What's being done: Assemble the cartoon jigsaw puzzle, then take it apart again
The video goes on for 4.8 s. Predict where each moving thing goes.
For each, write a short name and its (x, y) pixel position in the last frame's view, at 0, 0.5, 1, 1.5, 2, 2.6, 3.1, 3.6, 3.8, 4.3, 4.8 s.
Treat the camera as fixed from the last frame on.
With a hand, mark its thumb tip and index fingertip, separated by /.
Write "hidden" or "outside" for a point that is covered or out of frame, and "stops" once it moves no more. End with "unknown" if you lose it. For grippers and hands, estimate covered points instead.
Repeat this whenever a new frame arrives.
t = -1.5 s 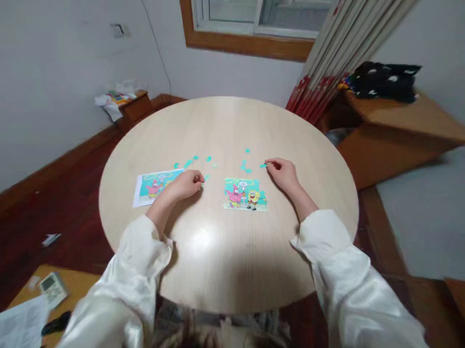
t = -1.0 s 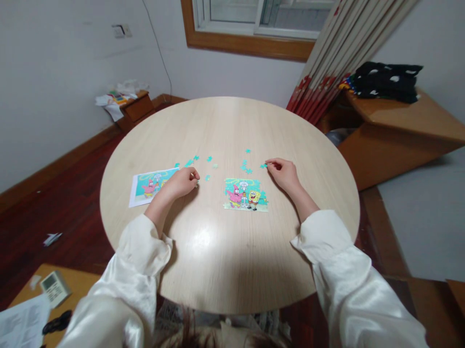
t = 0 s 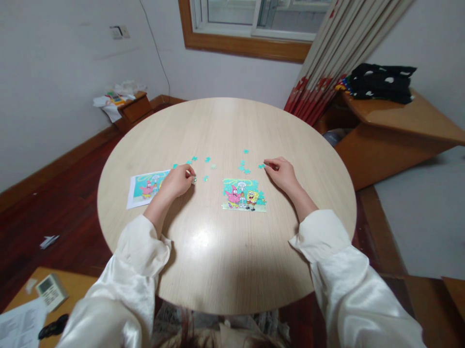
teal puzzle piece: (175, 165) (175, 165) (175, 165) (175, 165) (175, 165) (175, 165) (174, 166) (177, 168) (185, 169) (195, 168) (199, 172)
left hand: (191, 179)/(194, 177) (191, 178)/(194, 178) (192, 179)/(194, 178) (191, 178)/(195, 178) (193, 177)/(196, 179) (168, 162)/(170, 165) (178, 172)/(173, 161) (178, 170)/(178, 168) (185, 171)/(188, 169) (192, 172)/(200, 169) (194, 171)/(202, 170)

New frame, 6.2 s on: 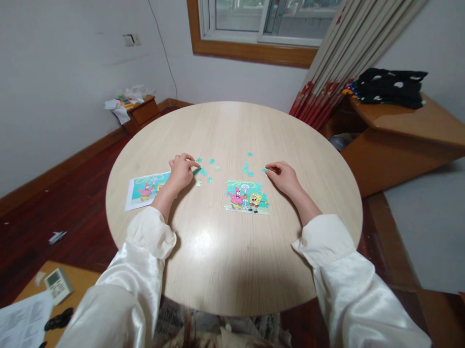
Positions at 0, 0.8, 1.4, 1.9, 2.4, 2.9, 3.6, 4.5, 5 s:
left hand: (189, 167)/(201, 168) (184, 171)/(196, 173) (188, 179)/(199, 185) (198, 179)/(211, 182) (201, 173)/(211, 176) (207, 180)/(210, 175) (210, 182)/(212, 179) (209, 181)/(212, 178) (207, 179)/(210, 176)
right hand: (266, 171)/(265, 170) (267, 171)/(266, 169) (267, 171)/(265, 169) (267, 171)/(265, 169) (260, 175)/(249, 176) (260, 172)/(251, 174) (259, 168)/(250, 167) (262, 161)/(254, 156) (268, 171)/(265, 168)

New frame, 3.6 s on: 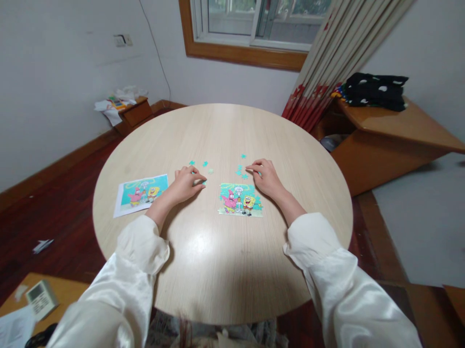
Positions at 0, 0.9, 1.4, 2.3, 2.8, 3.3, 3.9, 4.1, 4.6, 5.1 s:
teal puzzle piece: hidden hidden (259, 172) (259, 173) (250, 174) (224, 191) (222, 199) stops
left hand: (203, 185)/(205, 182) (202, 184)/(205, 181) (200, 182)/(204, 179) (202, 182)/(204, 180) (203, 181)/(206, 181) (202, 181)/(205, 181) (202, 181)/(206, 181) (202, 181)/(205, 181) (202, 181)/(205, 180) (212, 189)/(205, 184)
right hand: (253, 170)/(243, 170) (256, 163)/(247, 158) (261, 173)/(258, 170) (259, 175)/(261, 174) (250, 176)/(246, 174) (220, 193)/(225, 193) (219, 200)/(221, 201) stops

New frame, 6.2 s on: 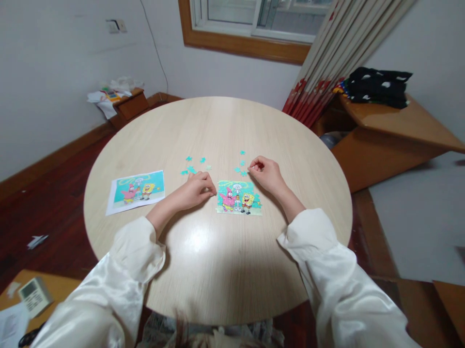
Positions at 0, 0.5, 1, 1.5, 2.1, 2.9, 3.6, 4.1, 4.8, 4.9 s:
left hand: (213, 192)/(214, 196) (216, 196)/(220, 193) (223, 196)/(225, 191) (215, 192)/(221, 194) (218, 194)/(222, 197) (214, 191)/(222, 193) (210, 194)/(223, 198) (210, 194)/(222, 201) stops
right hand: (251, 170)/(251, 170) (260, 164)/(261, 163) (259, 165)/(260, 164) (258, 166)/(259, 165) (257, 166)/(254, 167) (255, 167)/(248, 168) stops

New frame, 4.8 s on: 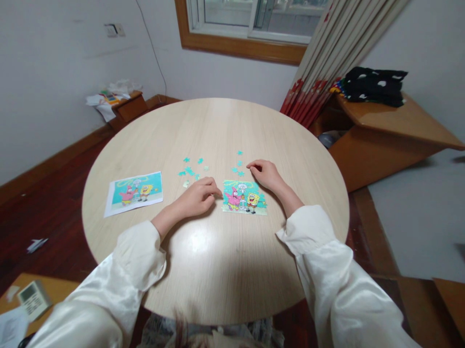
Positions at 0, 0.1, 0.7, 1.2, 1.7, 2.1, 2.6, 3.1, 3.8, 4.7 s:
teal puzzle piece: (240, 163) (240, 163) (240, 163) (241, 163) (243, 165) (247, 168) (247, 162) (249, 169) (248, 168) (219, 190)
left hand: (210, 195)/(222, 199) (210, 198)/(223, 201) (209, 200)/(223, 203) (209, 200)/(223, 203) (209, 200)/(223, 203) (209, 200)/(223, 203) (209, 200)/(223, 203) (210, 200)/(223, 203) (211, 195)/(221, 199) (222, 189)/(217, 192)
right hand: (252, 168)/(245, 169) (252, 168)/(245, 169) (249, 169)/(244, 169) (246, 169)/(238, 165) (245, 168)/(240, 165) (247, 169)/(244, 171) (251, 168)/(244, 161) (251, 169)/(247, 169) (249, 164)/(245, 168) (222, 185)/(218, 190)

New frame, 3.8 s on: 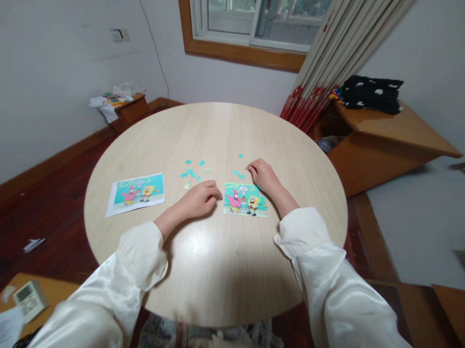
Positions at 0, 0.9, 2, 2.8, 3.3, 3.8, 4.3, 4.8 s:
teal puzzle piece: (248, 171) (219, 192) (221, 202) (222, 204) (221, 204) (220, 203) (211, 191) (204, 190)
left hand: (211, 197)/(222, 201) (222, 191)/(218, 194) (218, 201)/(221, 203) (220, 203)/(222, 205) (219, 200)/(220, 200) (220, 204)/(221, 204) (208, 188)/(210, 191) (201, 187)/(205, 190)
right hand: (249, 167)/(245, 171) (222, 187)/(219, 192) (228, 180)/(224, 183) (229, 201)/(229, 201) (232, 197)/(229, 201) (232, 198)/(229, 201) (231, 194)/(229, 199) (257, 175)/(256, 177)

